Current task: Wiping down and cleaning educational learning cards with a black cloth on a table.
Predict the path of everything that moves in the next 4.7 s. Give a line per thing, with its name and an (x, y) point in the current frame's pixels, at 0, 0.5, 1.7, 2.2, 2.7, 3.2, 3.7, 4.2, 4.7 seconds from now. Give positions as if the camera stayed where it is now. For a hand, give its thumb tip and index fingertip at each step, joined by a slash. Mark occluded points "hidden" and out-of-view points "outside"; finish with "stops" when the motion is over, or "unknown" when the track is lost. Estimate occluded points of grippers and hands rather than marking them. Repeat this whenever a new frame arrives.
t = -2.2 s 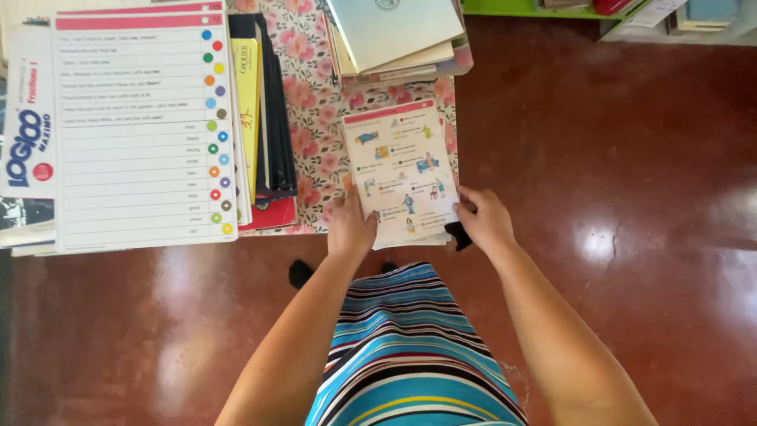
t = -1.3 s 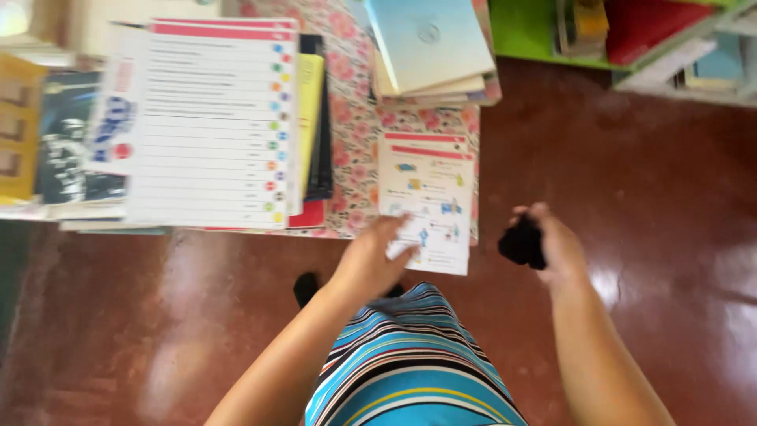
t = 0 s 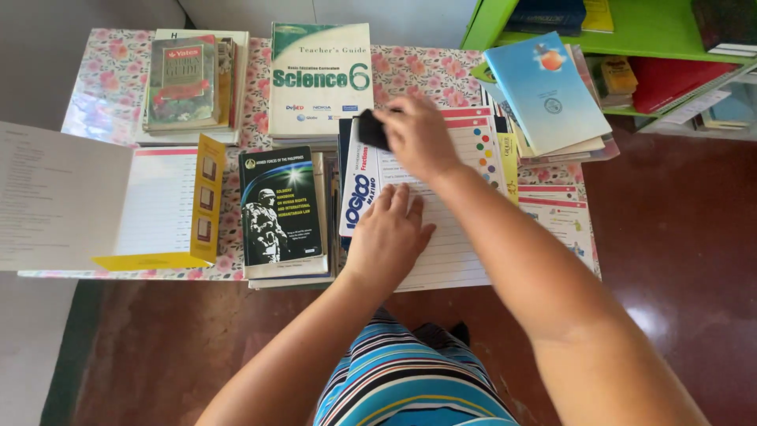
black cloth: (373, 129) (369, 168) (411, 226) (401, 240) (488, 210) (415, 111) (483, 128) (540, 255) (580, 263)
learning card with cartoon man in a suit: (438, 201) (438, 201) (440, 177) (448, 179) (441, 179) (438, 186) (449, 186) (445, 197) (449, 195)
left hand: (431, 227)/(416, 198) (430, 230)/(413, 199) (418, 148)/(405, 135) (423, 174)/(408, 135) (426, 222)/(381, 132) (418, 231)/(380, 137) (420, 234)/(383, 137) (421, 236)/(391, 146) (540, 233)/(506, 172)
right hand: (383, 128)/(374, 112) (383, 168)/(370, 156) (427, 258)/(403, 240) (421, 273)/(393, 253) (497, 238)/(476, 217) (413, 130)/(404, 113) (483, 147)/(472, 129) (559, 276)/(534, 263) (588, 273)/(570, 252)

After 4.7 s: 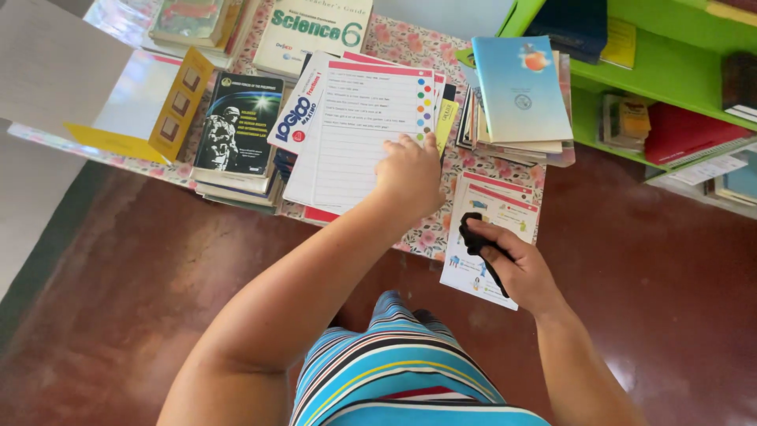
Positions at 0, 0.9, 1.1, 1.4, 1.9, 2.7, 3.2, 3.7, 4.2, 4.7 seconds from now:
black cloth: (478, 240) (429, 141) (359, 148) (369, 64) (404, 57) (352, 74) (344, 75) (368, 148) (326, 152) (350, 151)
learning card with cartoon man in a suit: (374, 144) (367, 121) (357, 109) (358, 122) (359, 117) (347, 116) (365, 122) (362, 113) (369, 120) (363, 119)
left hand: (443, 198)/(427, 133) (319, 142)/(310, 120) (338, 149)/(329, 134) (336, 163)/(329, 137) (336, 161)/(328, 128) (323, 152)/(317, 129) (318, 51)/(317, 21) (333, 110)/(332, 65) (336, 113)/(336, 64) (324, 167)/(317, 79)
right hand: (483, 252)/(472, 227) (432, 156)/(426, 128) (373, 177)/(349, 153) (371, 87)/(361, 64) (404, 69)/(398, 47) (355, 94)/(343, 77) (349, 96)/(334, 77) (388, 178)/(357, 152) (341, 180)/(310, 156) (361, 181)/(337, 156)

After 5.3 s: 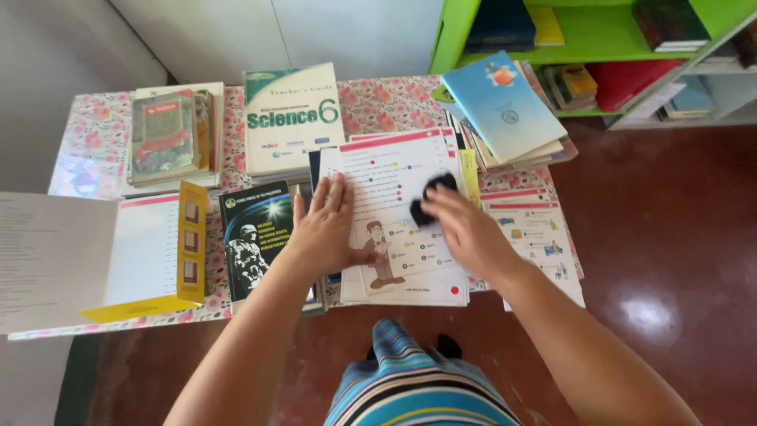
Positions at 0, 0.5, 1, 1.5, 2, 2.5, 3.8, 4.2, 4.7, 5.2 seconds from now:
black cloth: (433, 199) (520, 267) (491, 269) (577, 267) (644, 273) (576, 287) (636, 274) (543, 233) (472, 196) (457, 201)
learning card with cartoon man in a suit: (402, 211) (416, 205) (416, 202) (512, 163) (603, 168) (527, 235) (526, 241) stops
learning card with sentences and colorful scenes: hidden hidden hidden (408, 210) (408, 210) (408, 210) (408, 210) (408, 210) (406, 206) (401, 194)
left hand: (381, 265)/(344, 179) (397, 256)/(372, 189) (388, 257)/(360, 179) (415, 250)/(381, 181) (550, 233)/(543, 199) (496, 275)/(489, 254) (562, 320)/(544, 294) (353, 201)/(331, 183) (365, 187)/(340, 169) (377, 173)/(349, 151)
right hand: (444, 220)/(424, 206) (533, 244)/(521, 270) (480, 243)/(475, 253) (577, 232)/(570, 221) (644, 242)/(639, 232) (570, 275)/(569, 253) (643, 240)/(625, 240) (535, 197)/(519, 196) (450, 173)/(465, 159) (440, 181)/(453, 167)

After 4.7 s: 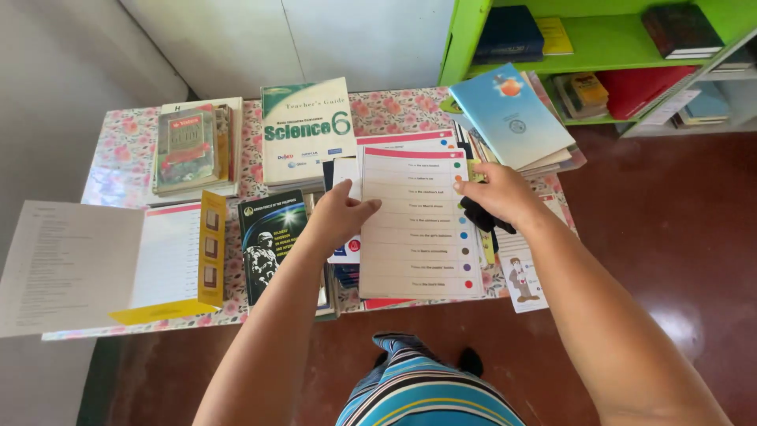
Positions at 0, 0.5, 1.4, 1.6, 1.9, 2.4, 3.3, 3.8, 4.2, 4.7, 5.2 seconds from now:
black cloth: (480, 213) (466, 217) (494, 203) (499, 194) (516, 184) (532, 212) (436, 175) (407, 144) (429, 205) (455, 200) (375, 156)
learning card with sentences and colorful scenes: (416, 224) (411, 212) (448, 160) (461, 159) (475, 119) (461, 161) (415, 214) (414, 221) (415, 227) (406, 236) (401, 232)
stack of red-topped learning cards: (421, 211) (415, 208) (443, 151) (455, 151) (465, 113) (455, 155) (417, 222) stops
Logico Maximo booklet: (345, 213) (345, 213) (345, 213) (345, 213) (415, 220) (400, 226) (476, 186) stops
left hand: (377, 206)/(353, 189) (388, 192)/(361, 172) (399, 178)/(363, 145) (403, 182)/(382, 159) (432, 245)/(404, 199) (393, 203)/(387, 187) (391, 227)/(390, 200) (394, 236)/(391, 205) (390, 202)/(392, 184) (407, 219)/(389, 184) (400, 223)/(371, 166)
right hand: (458, 190)/(472, 177) (448, 198)/(461, 185) (483, 167)/(482, 160) (497, 157)/(495, 151) (513, 147)/(514, 141) (515, 169)/(511, 158) (437, 202)/(417, 187) (408, 164)/(391, 151) (423, 246)/(407, 220) (455, 227)/(452, 214) (376, 176)/(368, 159)

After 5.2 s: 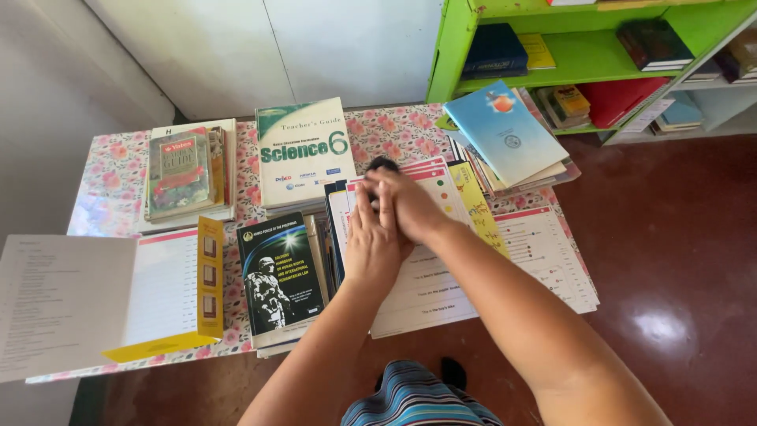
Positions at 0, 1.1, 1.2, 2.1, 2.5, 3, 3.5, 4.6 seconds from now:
black cloth: (381, 173) (362, 193) (369, 221) (423, 263) (387, 314) (478, 240) (391, 175) (461, 270)
learning card with sentences and colorful scenes: (414, 251) (420, 246) (420, 244) (413, 233) (419, 240) stops
left hand: (409, 240)/(380, 183) (393, 202)/(369, 173) (399, 231)/(373, 202) (411, 237)/(391, 212) (407, 240)/(390, 211) (430, 292)/(378, 224) (428, 303)/(379, 216) (386, 251)/(378, 226)
right hand: (383, 192)/(373, 176) (451, 205)/(433, 187) (452, 204)/(433, 186) (435, 284)/(413, 261) (400, 315)/(377, 300) (492, 255)/(475, 229) (386, 197)/(382, 176) (474, 295)/(456, 275)

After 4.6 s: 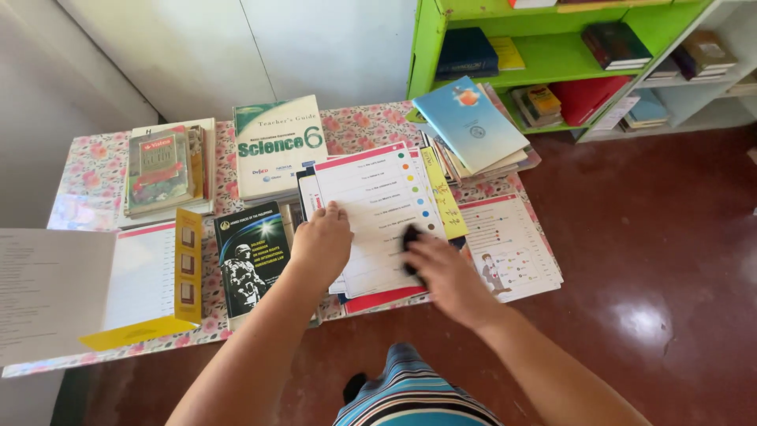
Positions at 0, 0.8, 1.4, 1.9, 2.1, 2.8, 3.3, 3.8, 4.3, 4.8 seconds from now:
black cloth: (413, 248) (511, 269) (462, 216) (368, 241) (384, 185) (370, 147) (317, 192) (312, 183) (339, 220) (364, 259)
learning card with sentences and colorful scenes: (381, 220) (379, 223) (385, 198) (374, 225) (375, 227) (364, 226) (365, 223) (367, 226) (369, 223) (369, 214)
left hand: (344, 234)/(337, 210) (453, 255)/(436, 231) (339, 249)/(312, 189) (358, 250)/(347, 217) (361, 254)/(346, 218) (358, 252)/(333, 203) (358, 259)/(305, 183) (359, 265)/(306, 179) (359, 259)/(314, 191) (343, 224)/(315, 190)
right hand: (425, 272)/(408, 253) (516, 241)/(509, 244) (441, 192)/(438, 170) (378, 262)/(368, 233) (390, 197)/(373, 178) (367, 169)/(362, 150) (333, 224)/(308, 202) (325, 217)/(297, 193) (363, 238)/(332, 223) (386, 295)/(356, 269)

